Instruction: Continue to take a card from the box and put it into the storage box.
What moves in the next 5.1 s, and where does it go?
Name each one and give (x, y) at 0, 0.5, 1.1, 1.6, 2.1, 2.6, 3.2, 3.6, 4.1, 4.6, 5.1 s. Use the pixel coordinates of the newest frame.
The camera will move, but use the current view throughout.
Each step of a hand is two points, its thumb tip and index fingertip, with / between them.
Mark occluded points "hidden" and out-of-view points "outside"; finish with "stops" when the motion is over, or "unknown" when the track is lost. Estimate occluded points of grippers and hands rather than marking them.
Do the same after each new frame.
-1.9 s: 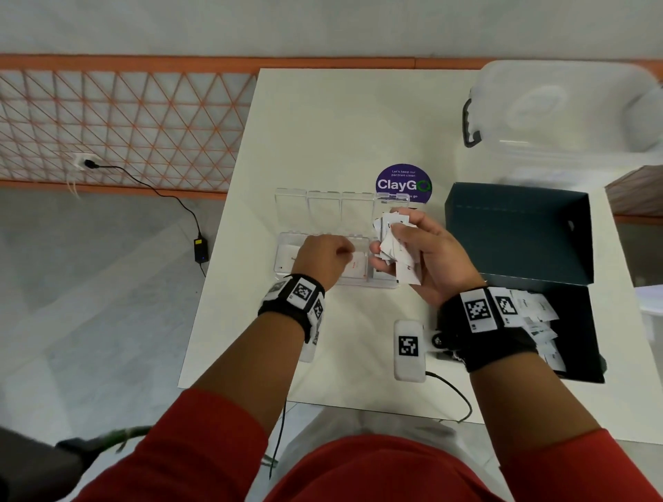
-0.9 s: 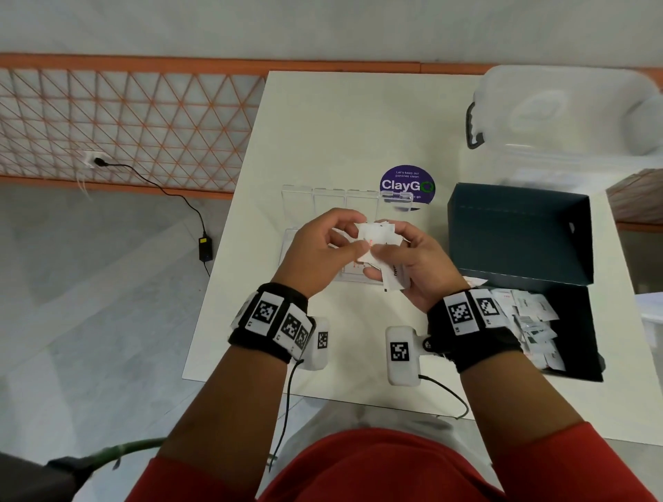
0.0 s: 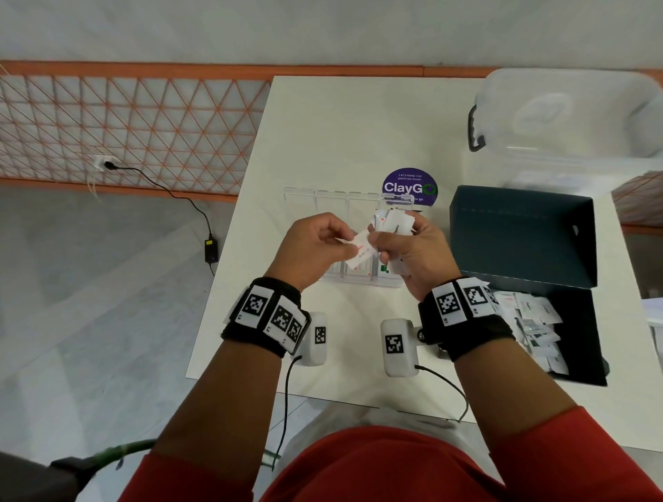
small bunch of white packets: (395, 234) (400, 233) (400, 239) (385, 241) (381, 252) (383, 255) (386, 256) (380, 252) (390, 257) (412, 254) (404, 253)
white packet with red print: (359, 249) (359, 244) (364, 261) (355, 262) (355, 262) (355, 262) (355, 262) hidden hidden hidden hidden
white packet with black print: hidden hidden hidden hidden (358, 243) (330, 241) (332, 259) (333, 260) (334, 262) hidden hidden
white packet with red print: hidden hidden hidden hidden hidden hidden hidden hidden (355, 237) (362, 262) (361, 261)
left hand: (355, 250)/(353, 240) (357, 238)/(363, 225) (360, 251)/(363, 249) (362, 226)/(359, 216) (356, 251)/(360, 212) (326, 229)/(329, 226) (328, 249)/(333, 234) (363, 252)/(362, 236) (342, 230)/(349, 220) (359, 248)/(364, 246) (375, 230)/(378, 231)
right hand: (369, 239)/(378, 220) (373, 235)/(384, 220) (398, 229)/(390, 216) (378, 233)/(373, 227) (367, 255)/(368, 237) (372, 257)/(372, 240) (374, 258)/(374, 243) (366, 255)/(373, 241) (376, 261)/(381, 248) (405, 255)/(404, 244) (397, 254)/(399, 245)

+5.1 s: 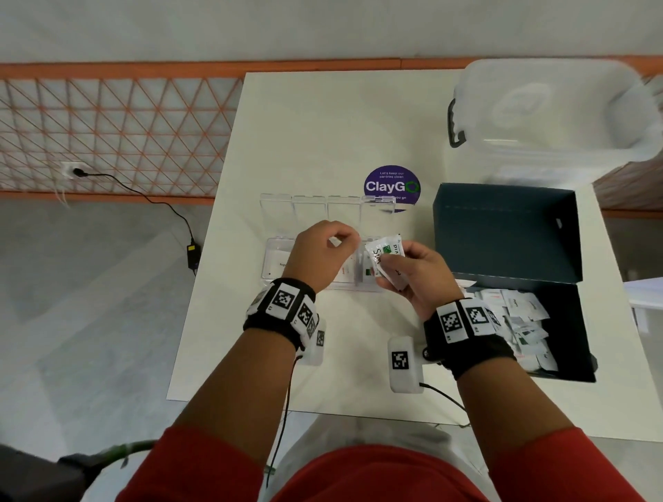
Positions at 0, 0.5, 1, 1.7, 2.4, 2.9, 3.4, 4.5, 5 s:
small bunch of white packets: (387, 258) (393, 251) (401, 260) (418, 264) (388, 255) (378, 262) (382, 258) hidden hidden
white packet with black print: hidden hidden hidden hidden hidden (314, 245) (315, 267) hidden hidden
left hand: (356, 236)/(359, 237) (360, 274)/(375, 241) (353, 267)/(356, 256) (372, 255)/(375, 245) (369, 248)/(369, 240) (301, 232)/(307, 227) (307, 252)/(312, 252) (373, 246)/(372, 243) (381, 254)/(378, 254)
right hand: (381, 259)/(382, 250) (381, 255)/(386, 244) (395, 259)/(394, 253) (421, 275)/(409, 252) (379, 264)/(385, 250) (370, 268)/(373, 258) (386, 250)/(371, 250) (417, 269)/(415, 265) (456, 272)/(455, 266)

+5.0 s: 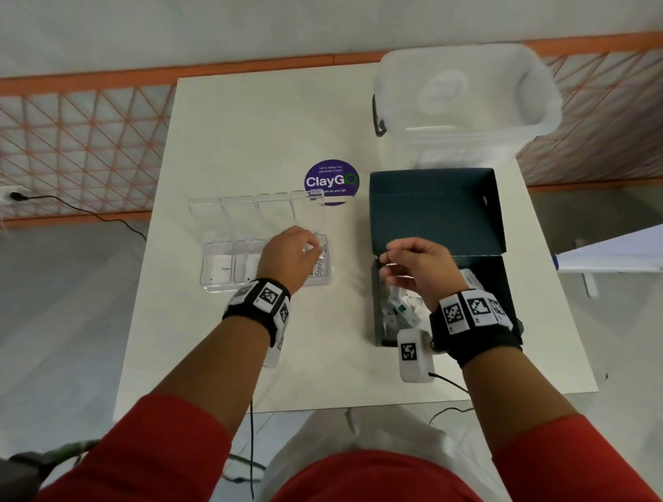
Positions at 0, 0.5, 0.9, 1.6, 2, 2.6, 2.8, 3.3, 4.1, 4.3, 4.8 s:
thick bunch of white packets: hidden hidden hidden hidden hidden hidden hidden (416, 299) (411, 262) (417, 262) (418, 263)
left hand: (318, 247)/(316, 248) (392, 321)/(389, 279) (387, 326)/(386, 282) (385, 326)/(384, 283) (385, 326)/(384, 284) (386, 326)/(385, 283) (386, 326)/(385, 282) (387, 329)/(386, 284) (414, 271)/(401, 239) (439, 305)/(397, 220) (430, 295)/(413, 237)
right hand: (389, 256)/(387, 251) (438, 292)/(436, 282) (428, 339)/(413, 284) (435, 342)/(418, 311) (447, 333)/(438, 303) (413, 333)/(414, 318) (393, 319)/(402, 314) (417, 313)/(416, 302) (405, 286)/(406, 278) (404, 270)/(395, 260) (406, 267)/(391, 261)

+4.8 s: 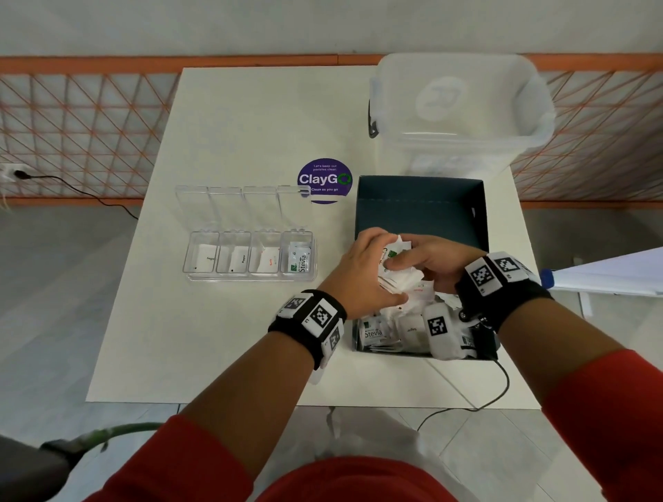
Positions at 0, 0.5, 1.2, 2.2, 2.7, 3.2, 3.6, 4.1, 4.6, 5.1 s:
thick bunch of white packets: (398, 266) (399, 274) (395, 260) (322, 233) (341, 234) (332, 242) (323, 244) (269, 241) (283, 246) (316, 233)
white and green Stevia packet: hidden hidden hidden (266, 218) (300, 251) (293, 252) (288, 252) hidden hidden hidden
white and green Stevia packet: hidden hidden hidden (327, 218) (349, 219) (340, 227) (330, 228) (270, 222) (247, 213) (291, 250)
white packet with red print: hidden hidden hidden hidden hidden hidden hidden hidden (284, 235) (321, 220)
left hand: (407, 298)/(395, 239) (414, 297)/(402, 243) (417, 289)/(394, 224) (261, 212)/(262, 200) (297, 242)/(300, 245) (306, 250)/(301, 254) (275, 220)/(285, 216) (258, 235)/(254, 214) (237, 209)/(241, 199) (293, 231)/(292, 227)
right hand: (385, 269)/(371, 262) (382, 264)/(370, 262) (373, 255)/(363, 248) (308, 227)/(315, 207) (331, 225)/(340, 206) (322, 232)/(330, 215) (312, 235)/(318, 218) (264, 235)/(262, 220) (278, 240)/(279, 221) (316, 226)/(319, 209)

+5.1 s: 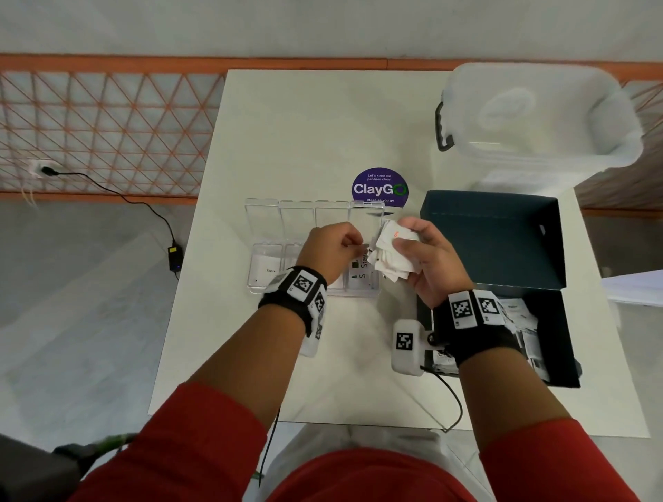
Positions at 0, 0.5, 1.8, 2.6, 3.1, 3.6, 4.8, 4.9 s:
thick bunch of white packets: (394, 252) (385, 252) (349, 260) (359, 254) (366, 256) (360, 256) (326, 277) (325, 277)
white packet with red print: (399, 238) (391, 238) (341, 244) (304, 252) (331, 274) hidden hidden hidden
white packet with black print: hidden hidden hidden (352, 238) (360, 240) (353, 240) (318, 242) (319, 242)
left hand: (362, 247)/(361, 242) (355, 254)/(358, 256) (329, 246)/(326, 236) (300, 241)/(306, 234) (336, 255)/(338, 251) (340, 236)/(334, 249) (305, 228)/(309, 217) (308, 228)/(302, 218)
right hand: (392, 244)/(399, 227) (383, 245)/(386, 222) (338, 253)/(341, 234) (352, 244)/(355, 224) (361, 246)/(364, 226) (354, 246)/(358, 226) (318, 249)/(320, 257) (318, 249)/(319, 257)

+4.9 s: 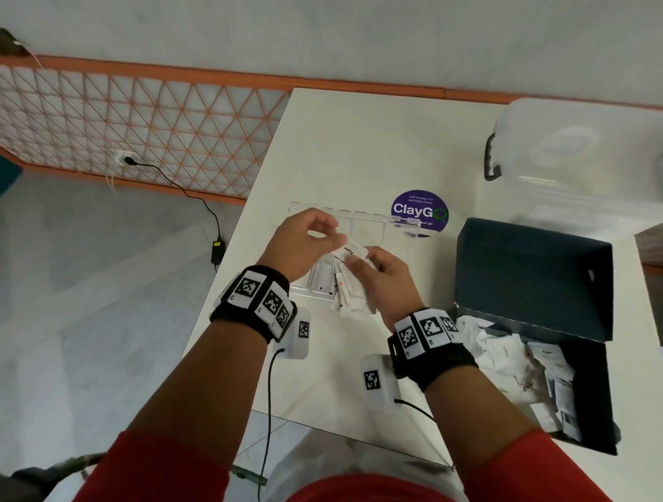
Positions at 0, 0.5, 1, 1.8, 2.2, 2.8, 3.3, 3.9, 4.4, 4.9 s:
thick bunch of white packets: (352, 285) (378, 286) (377, 279) (356, 260) (358, 263) (359, 267) (360, 266) (351, 261) (351, 263) (347, 267)
white packet with black print: (351, 250) (332, 256) (334, 278) hidden hidden hidden (320, 277) hidden hidden hidden
white packet with black print: hidden hidden hidden hidden hidden (352, 254) (308, 231) (302, 268) (305, 269) hidden
left hand: (342, 235)/(339, 225) (324, 244)/(330, 241) (332, 266)/(339, 263) (373, 300)/(360, 226) (370, 300)/(360, 233) (345, 254)/(347, 242) (301, 236)/(301, 225) (294, 263)/(298, 263) (293, 267)/(290, 271) (336, 266)/(333, 242)
right hand: (349, 257)/(349, 265) (376, 260)/(375, 258) (378, 253)/(382, 243) (368, 243)/(361, 240) (371, 244)/(371, 232) (344, 274)/(360, 236) (349, 268)/(361, 235) (343, 260)/(356, 230) (342, 264)/(354, 233) (339, 260)/(353, 236)

